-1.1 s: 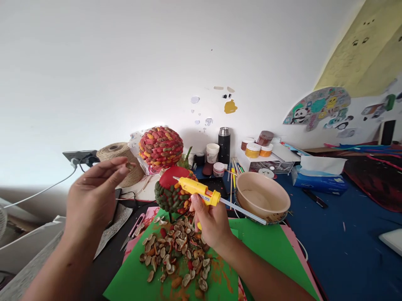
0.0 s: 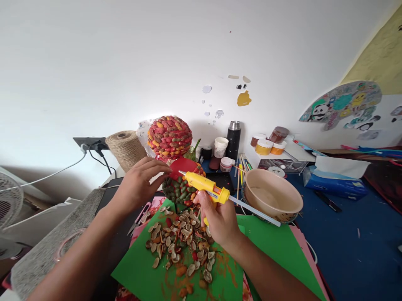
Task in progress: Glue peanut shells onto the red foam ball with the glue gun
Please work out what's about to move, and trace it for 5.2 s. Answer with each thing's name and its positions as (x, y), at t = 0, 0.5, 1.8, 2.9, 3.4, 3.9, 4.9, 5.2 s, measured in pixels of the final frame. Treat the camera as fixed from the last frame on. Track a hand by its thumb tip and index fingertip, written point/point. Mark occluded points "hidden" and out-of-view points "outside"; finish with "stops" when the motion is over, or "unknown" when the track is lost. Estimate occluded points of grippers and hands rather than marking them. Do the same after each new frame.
left hand: (169, 173)/(174, 174) (169, 173)/(174, 175) (167, 173)/(171, 175) (167, 172)/(168, 174) (166, 174)/(169, 175) (166, 174)/(170, 175) (154, 214)/(153, 219) (157, 219)/(158, 225)
right hand: (200, 190)/(194, 204) (198, 192)/(191, 204) (193, 194)/(191, 207) (193, 195)/(189, 208) (193, 195)/(189, 210) (193, 194)/(190, 208) (197, 193)/(192, 202) (198, 193)/(192, 201)

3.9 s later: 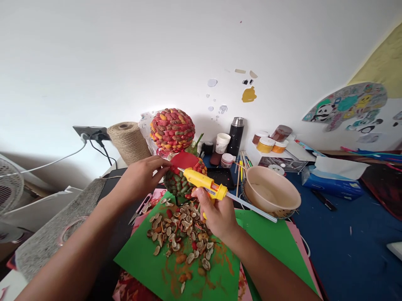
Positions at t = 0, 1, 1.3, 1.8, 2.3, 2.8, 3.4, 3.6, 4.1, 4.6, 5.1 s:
yellow hot glue gun: (205, 184) (207, 182) (208, 182) (205, 189) (204, 190) (201, 188) (217, 174) (225, 170) (222, 172) stops
orange-painted peanut shell: hidden hidden hidden hidden hidden hidden (194, 181) (204, 173) (205, 180) stops
left hand: (168, 167)/(172, 168) (156, 205)/(155, 210) (158, 210)/(159, 215) (151, 211)/(161, 209) (161, 219)/(165, 228) (166, 219)/(167, 223) (195, 180)/(185, 184) (207, 171)/(196, 175) (209, 180)/(202, 179) (208, 174)/(201, 182) (217, 181)/(205, 186)
right hand: (196, 187)/(192, 201) (200, 186)/(194, 195) (201, 186)/(194, 194) (194, 194)/(192, 206) (192, 194)/(189, 206) (191, 195)/(186, 200) (216, 174)/(200, 187) (222, 170)/(205, 182) (209, 173)/(206, 183) (210, 174)/(204, 186) (208, 174)/(203, 181)

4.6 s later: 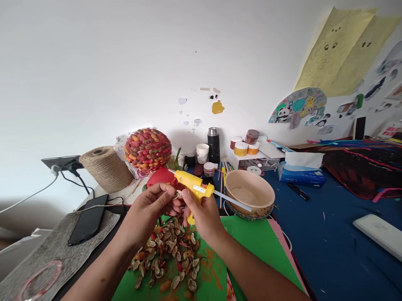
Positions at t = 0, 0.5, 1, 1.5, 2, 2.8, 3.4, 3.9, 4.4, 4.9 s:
yellow hot glue gun: (193, 185) (194, 184) (194, 184) (191, 188) (187, 192) (192, 188) (190, 191) (189, 192) stops
orange-painted peanut shell: (178, 194) (179, 196) (178, 192) (174, 196) (174, 198) (175, 195) (175, 197) (172, 199) (172, 201) (171, 202)
left hand: (177, 188)/(175, 197) (185, 194)/(179, 200) (181, 191)/(180, 199) (175, 194)/(173, 202) (174, 200)/(172, 204) (181, 194)/(176, 198) (174, 195)/(174, 198) (169, 199)/(173, 201) (168, 199)/(171, 202) (164, 202)/(170, 203)
right hand: (180, 188)/(180, 200) (179, 188)/(179, 195) (177, 190)/(182, 202) (172, 196)/(176, 199) (169, 201)/(172, 203) (175, 195)/(177, 201) (171, 200)/(177, 203) stops

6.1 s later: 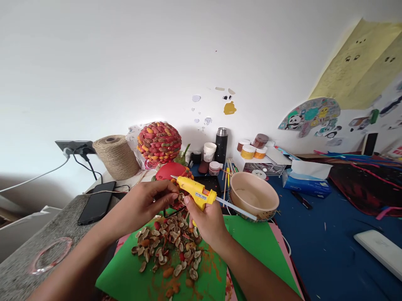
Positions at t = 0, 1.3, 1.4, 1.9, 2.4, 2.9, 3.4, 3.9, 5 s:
yellow hot glue gun: (196, 191) (203, 186) (203, 186) (203, 185) (203, 165) (201, 175) (205, 173) (206, 173) (198, 180)
orange-painted peanut shell: (182, 197) (187, 192) (188, 192) (178, 185) (175, 193) (186, 202) (190, 199) (198, 242) (166, 171)
left hand: (178, 194)/(176, 200) (189, 197)/(191, 194) (190, 196)/(191, 193) (184, 187)/(180, 189) (177, 197)/(180, 198) (184, 202)/(187, 202) (193, 202)/(196, 201) (197, 239)/(200, 232) (166, 169)/(165, 167)
right hand: (181, 197)/(183, 200) (188, 189)/(189, 197) (188, 189)/(188, 196) (194, 188)/(187, 197) (204, 164)/(185, 175) (206, 172)/(184, 182) (211, 169)/(186, 179) (208, 167)/(190, 180) (195, 179)/(182, 197)

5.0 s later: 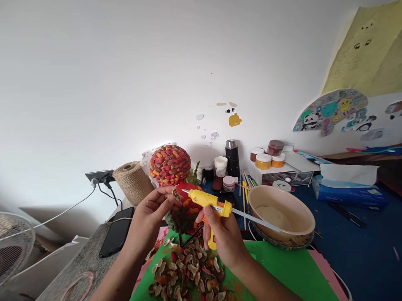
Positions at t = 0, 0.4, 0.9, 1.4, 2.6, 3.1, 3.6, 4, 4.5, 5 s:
left hand: (175, 193)/(175, 191) (182, 196)/(177, 192) (184, 198)/(179, 192) (185, 199)/(180, 194) (184, 199)/(179, 194) (184, 200)/(179, 194) (184, 199)/(178, 193) (182, 199)/(176, 193) stops
right hand: (206, 204)/(196, 223) (204, 207)/(199, 229) (202, 210)/(201, 234) (201, 211)/(195, 228) (200, 212)/(198, 230) (199, 211)/(194, 227) (199, 211)/(194, 225) stops

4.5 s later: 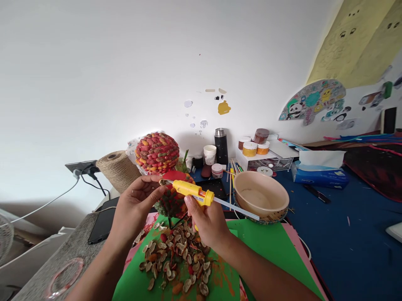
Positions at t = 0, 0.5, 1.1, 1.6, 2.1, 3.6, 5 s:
right hand: (184, 195)/(182, 206) (185, 194)/(183, 207) (189, 197)/(193, 216) (188, 196)/(190, 214) (188, 196)/(189, 214) (187, 196)/(186, 210) (184, 198)/(183, 210)

